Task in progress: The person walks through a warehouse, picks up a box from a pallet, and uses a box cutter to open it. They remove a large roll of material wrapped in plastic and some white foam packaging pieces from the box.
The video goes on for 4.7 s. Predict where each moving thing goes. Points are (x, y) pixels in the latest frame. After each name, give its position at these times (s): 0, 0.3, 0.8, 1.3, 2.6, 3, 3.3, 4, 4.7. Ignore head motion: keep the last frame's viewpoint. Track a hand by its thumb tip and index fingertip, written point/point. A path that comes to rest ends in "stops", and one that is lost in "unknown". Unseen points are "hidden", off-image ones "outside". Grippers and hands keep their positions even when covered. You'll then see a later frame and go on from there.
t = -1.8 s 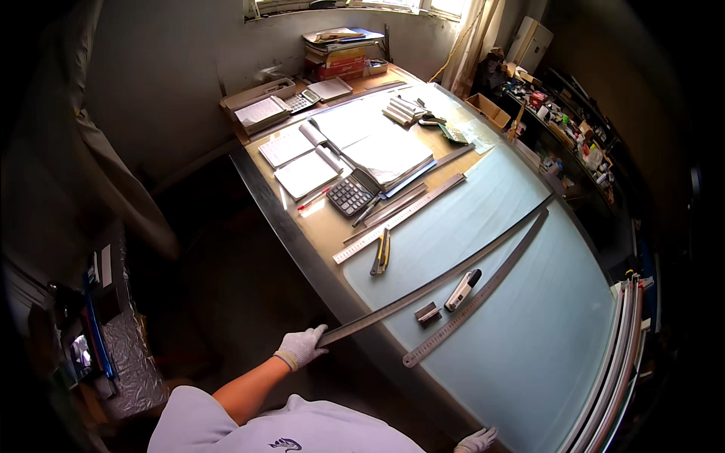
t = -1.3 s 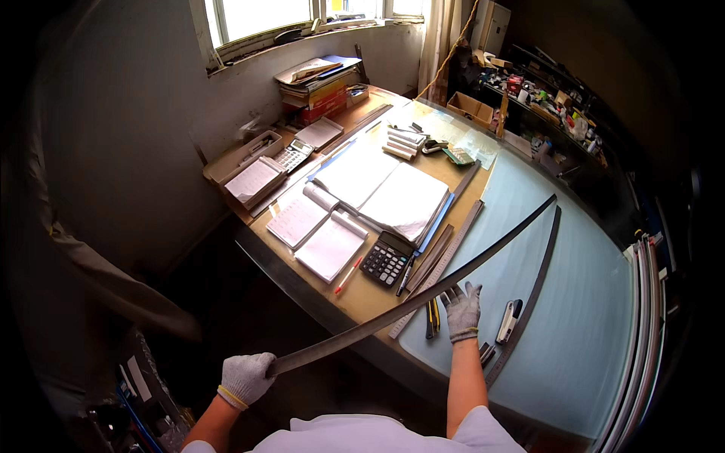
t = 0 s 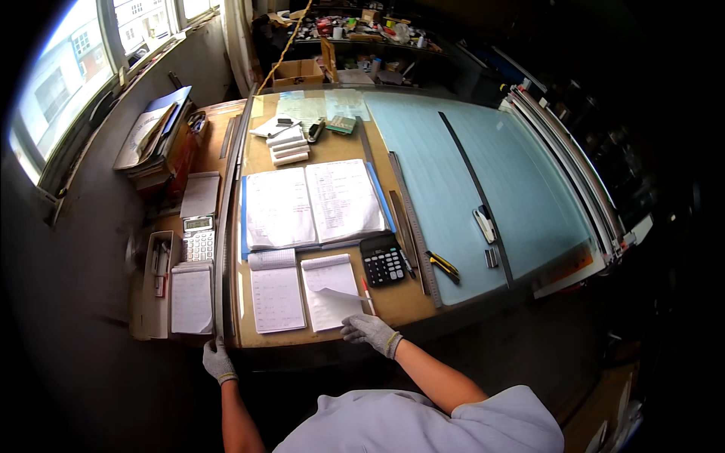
long narrow metal ruler: (223, 221) (228, 213) (270, 193) stops
wide steel ruler: (480, 190) (480, 190) (478, 183) (462, 200) (455, 204) (455, 203) (462, 203) (446, 199) (450, 210)
black and white stapler: (485, 224) (485, 224) (480, 222) (439, 225) (428, 225) stops
small block of staples: (492, 258) (492, 258) (483, 260) (444, 270) (442, 261) stops
grey knit work glove: (372, 333) (457, 325) (491, 245) (449, 251) (455, 287) (447, 293) (468, 300) (473, 307) (492, 327)
left hand: (222, 338)/(214, 342) (218, 350)/(212, 352) (302, 333)/(279, 325) (315, 331)/(294, 320) (425, 316)/(432, 291) (425, 303)/(426, 278) (434, 302)/(430, 275) (448, 292)/(441, 265) (476, 301)/(472, 300)
right hand: (352, 319)/(344, 323) (448, 305)/(441, 307) (476, 241)/(489, 227) (436, 242)/(442, 232) (445, 277)/(455, 265) (433, 289)/(446, 267) (455, 299)/(461, 275) (464, 312)/(461, 283) (509, 306)/(497, 291)

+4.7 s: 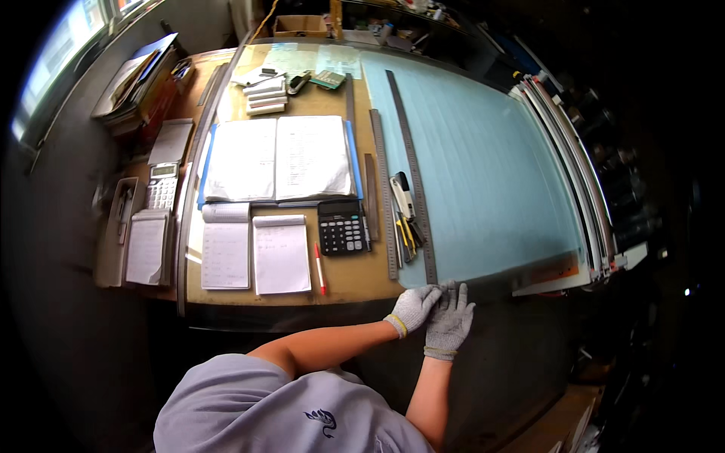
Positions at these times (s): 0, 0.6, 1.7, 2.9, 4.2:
wide steel ruler: (416, 181) (480, 318) hidden hidden hidden
grey knit work glove: (450, 323) (455, 443) outside (450, 432) (425, 431)
left hand: (436, 290)/(433, 288) (480, 392)/(474, 396) outside (485, 430)/(477, 431) (461, 426)/(453, 430)
right hand: (473, 304)/(462, 284) (474, 446)/(489, 418) outside outside unknown

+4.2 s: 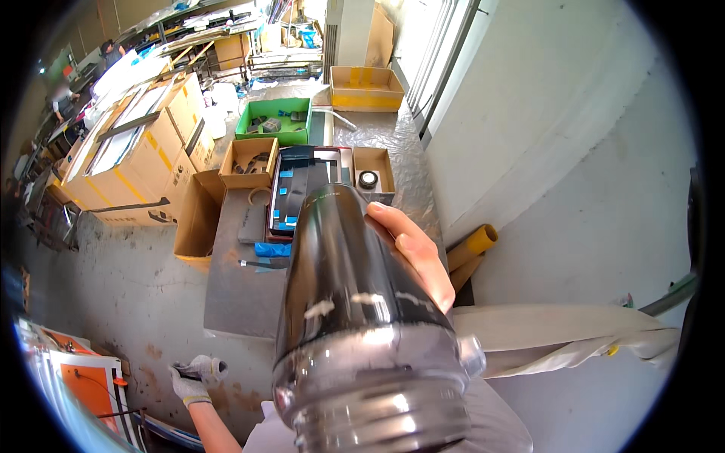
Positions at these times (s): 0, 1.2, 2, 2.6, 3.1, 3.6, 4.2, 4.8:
black steel thermos: (360, 317) (377, 395) (399, 406) (402, 405) (404, 398) (407, 402) hidden hidden
right hand: (352, 269)/(392, 216) (377, 365)/(494, 355) (428, 392)/(565, 365) (422, 386)/(564, 368) (426, 376)/(570, 348) (427, 383)/(582, 369) unknown

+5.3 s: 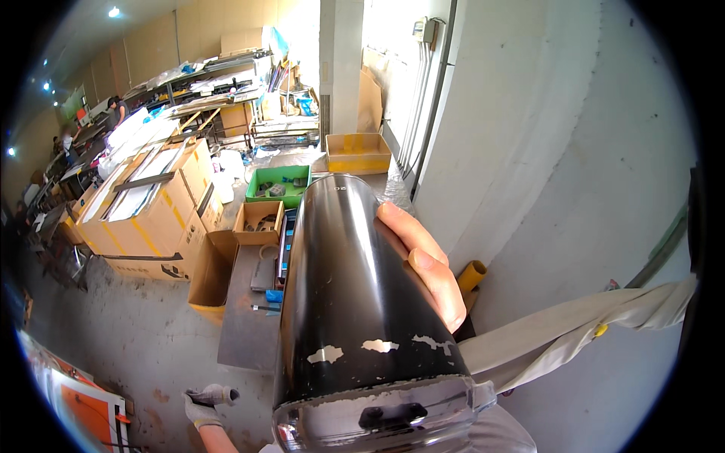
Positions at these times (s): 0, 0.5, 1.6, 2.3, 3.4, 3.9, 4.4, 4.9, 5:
black steel thermos: (362, 323) (353, 316) (371, 324) hidden (361, 271) (373, 228) (371, 246) stops
grey knit work glove: (215, 395) (210, 399) (215, 394) (214, 391) (222, 392) (222, 406) (222, 417) (225, 405) (223, 402)
left hand: (183, 394)/(190, 390) (179, 399)/(185, 395) (183, 392)/(190, 387) (182, 390)/(189, 385) (190, 387)/(197, 383) (186, 401)/(194, 399) (183, 414)/(192, 412) (186, 405)/(196, 403) (184, 404)/(193, 402)
right hand: (355, 269)/(394, 231) (343, 276)/(399, 244) (358, 270)/(419, 237) unknown

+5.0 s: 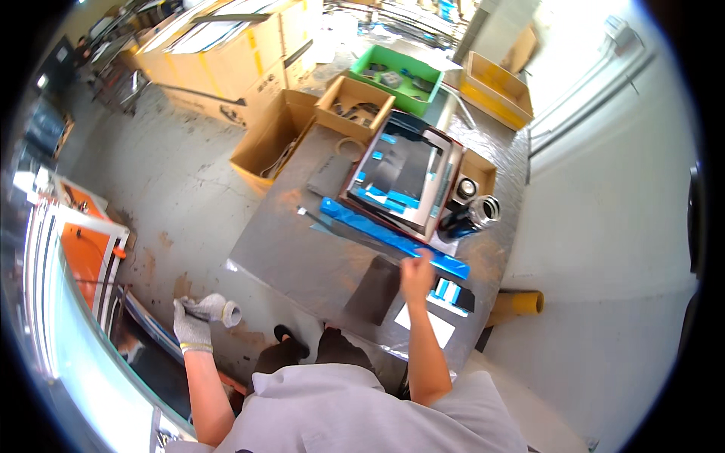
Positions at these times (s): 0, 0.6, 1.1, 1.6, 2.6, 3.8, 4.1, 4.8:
yellow and black box cutter: hidden hidden (163, 445) (163, 445) (163, 445) (167, 446) (171, 446) outside
grey knit work glove: (216, 309) (124, 314) (90, 346) (81, 335) (77, 339) (115, 341) (120, 347) (130, 351)
left hand: (172, 300)/(183, 301) (105, 320)/(109, 318) (92, 361)/(92, 359) (84, 327)/(83, 332) (74, 325)/(75, 326) (167, 431)/(176, 433) (170, 433)/(175, 443) (175, 436)/(175, 451)
right hand: (401, 263)/(417, 251) (138, 314)/(138, 308) (89, 333)/(91, 338) (80, 325)/(86, 333) (74, 345)/(80, 346) (121, 354)/(116, 347) (126, 361)/(123, 354) (134, 366)/(134, 357)

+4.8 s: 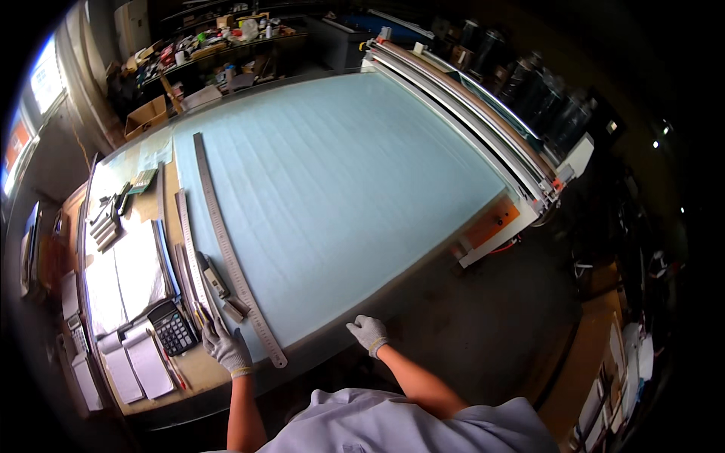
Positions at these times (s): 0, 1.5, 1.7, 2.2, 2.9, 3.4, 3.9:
wide steel ruler: (227, 251) (222, 239) (232, 241) (276, 233) hidden hidden hidden
grey knit work glove: (368, 333) (390, 317) (389, 318) (443, 316) (558, 316) (576, 282) (585, 262)
left hand: (237, 331)/(216, 318) (288, 331)/(276, 315) (288, 331)/(277, 314) (387, 312)/(388, 284) (491, 260)/(493, 243) (555, 247)/(551, 247) (551, 219)/(547, 219)
right hand: (347, 325)/(358, 327) (377, 331)/(382, 313) (377, 332)/(381, 314) (430, 310)/(435, 310) (558, 304)/(554, 309) (550, 341)/(546, 347) (584, 255)/(582, 259)

